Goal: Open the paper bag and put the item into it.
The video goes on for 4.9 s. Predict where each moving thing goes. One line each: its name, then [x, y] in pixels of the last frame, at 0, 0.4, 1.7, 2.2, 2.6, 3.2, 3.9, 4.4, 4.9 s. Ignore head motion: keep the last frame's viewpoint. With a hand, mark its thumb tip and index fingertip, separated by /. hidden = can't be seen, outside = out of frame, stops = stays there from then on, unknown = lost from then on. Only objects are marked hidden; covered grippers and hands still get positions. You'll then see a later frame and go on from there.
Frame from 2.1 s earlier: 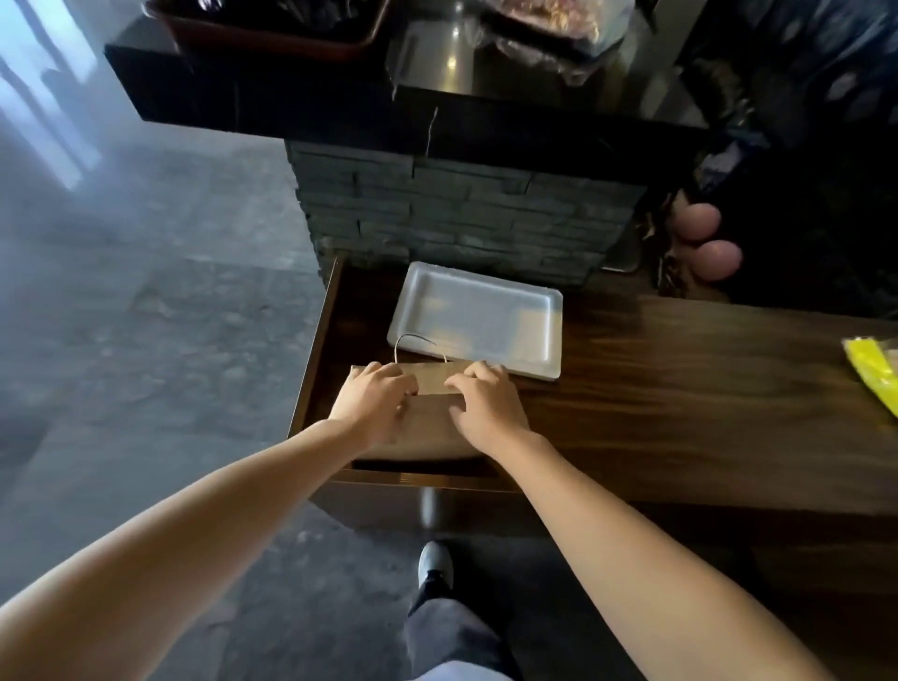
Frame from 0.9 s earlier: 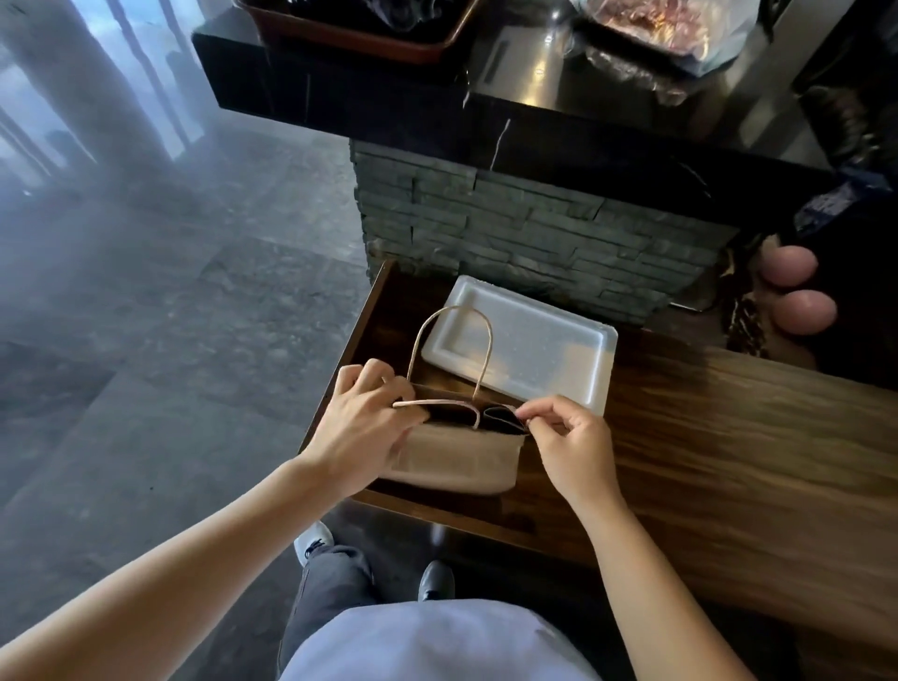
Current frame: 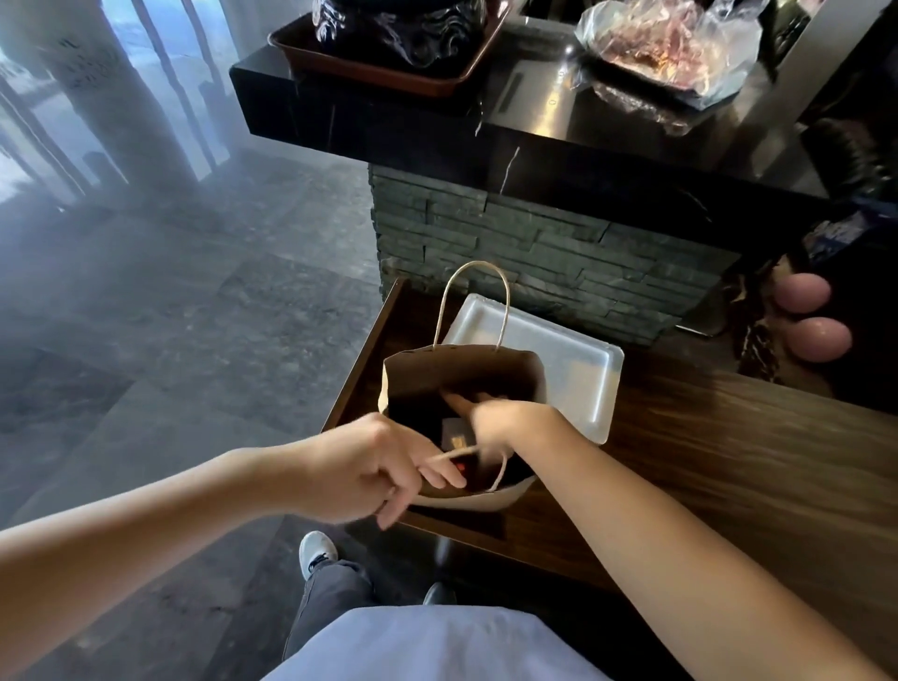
brown paper bag: [460, 425] [468, 446] [479, 451] [456, 450] [460, 459] [467, 444] [469, 439] [470, 440] [479, 455]
small red box: hidden hidden [473, 474] [442, 440] [441, 436] [462, 452] [479, 439] [479, 432] [475, 476]
left hand: [372, 480]/[395, 525] [452, 481]/[448, 485] [433, 488]/[426, 470] [442, 441]/[417, 440] [415, 448]/[406, 439] [438, 433]/[437, 434] [493, 439]/[479, 406] [468, 426]/[476, 405] [450, 474]/[433, 482]
right hand: [465, 448]/[448, 385] [474, 469]/[476, 455] [468, 426]/[469, 425] [467, 445]/[465, 447] [477, 470]/[484, 458] [475, 464]/[473, 425] [489, 462]/[492, 446] [483, 444]/[486, 426] [492, 488]/[499, 472]

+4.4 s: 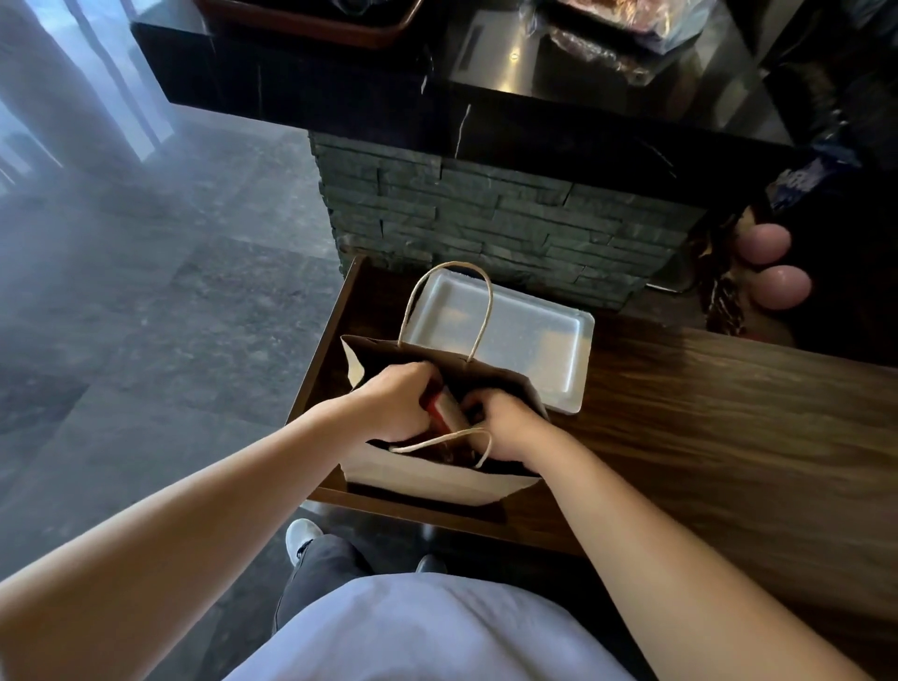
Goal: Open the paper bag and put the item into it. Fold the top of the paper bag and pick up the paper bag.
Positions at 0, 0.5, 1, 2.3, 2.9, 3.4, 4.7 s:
brown paper bag: [439, 424] [451, 438] [448, 427] [440, 447] [449, 412] [440, 428] [430, 437]
small red box: [446, 417] [446, 461] [441, 450] [440, 463] [461, 428] [461, 428] hidden
left hand: [435, 412]/[442, 388] [420, 461]/[404, 470] [436, 402]/[425, 420] [430, 412]/[415, 417] [285, 410]/[308, 371] [373, 444]/[380, 435] [346, 443]/[353, 429]
right hand: [451, 429]/[455, 409] [464, 471]/[472, 453] [456, 440]/[463, 444] [446, 453]/[459, 441] [569, 542]/[575, 478] [491, 467]/[501, 437] [502, 459]/[494, 441]

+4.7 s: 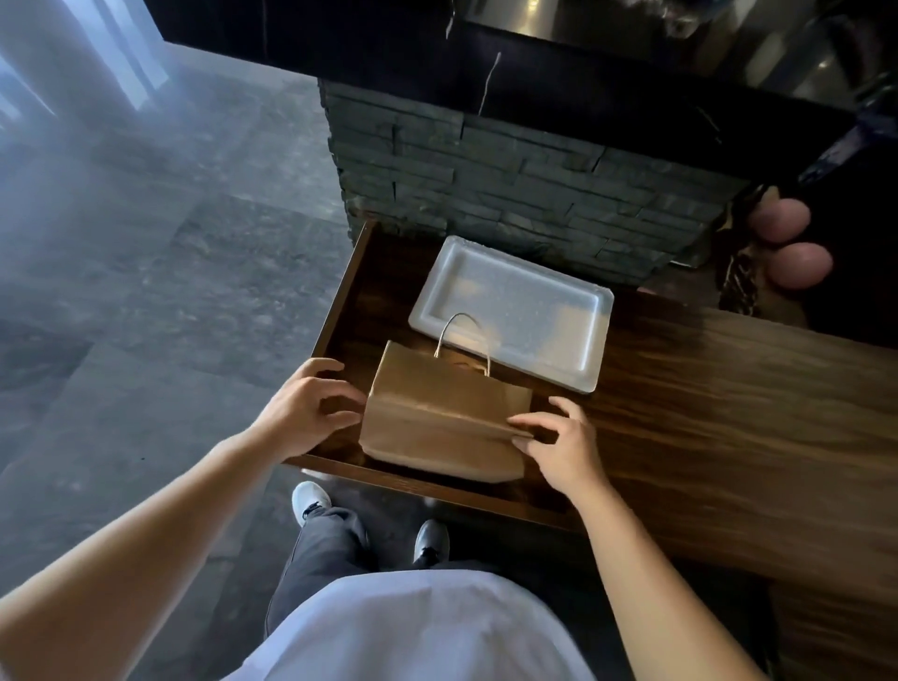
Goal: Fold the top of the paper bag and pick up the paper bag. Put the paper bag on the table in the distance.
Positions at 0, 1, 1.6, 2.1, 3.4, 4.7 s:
brown paper bag: [445, 416] [448, 411] [452, 400] [260, 400] hidden hidden
left hand: [358, 418]/[366, 405] [407, 407]/[404, 399] [406, 396]/[411, 394] [188, 402]/[179, 409] unknown
right hand: [516, 439]/[509, 421] [497, 428]/[496, 414] [491, 412]/[483, 408] [340, 375]/[338, 383] unknown

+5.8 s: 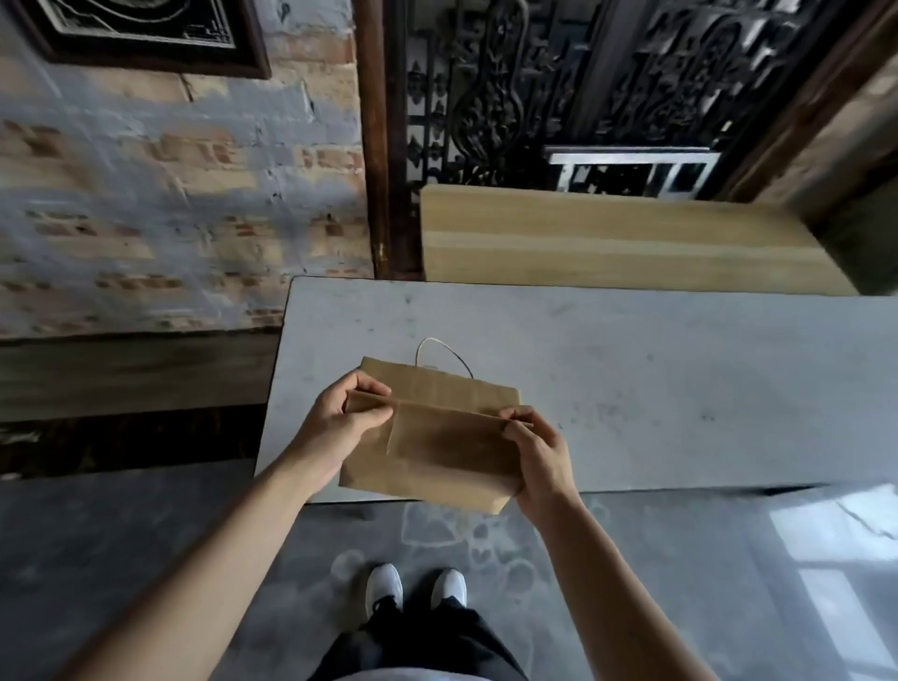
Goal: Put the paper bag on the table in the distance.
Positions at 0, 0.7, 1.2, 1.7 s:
brown paper bag: [432, 437] [432, 403] [423, 405] [423, 409]
left hand: [391, 413]/[387, 401] [420, 398]/[422, 395] [367, 405]/[367, 398] [355, 406]/[362, 392]
right hand: [499, 434]/[497, 424] [453, 394]/[447, 392] [480, 402]/[479, 398] [500, 406]/[486, 401]

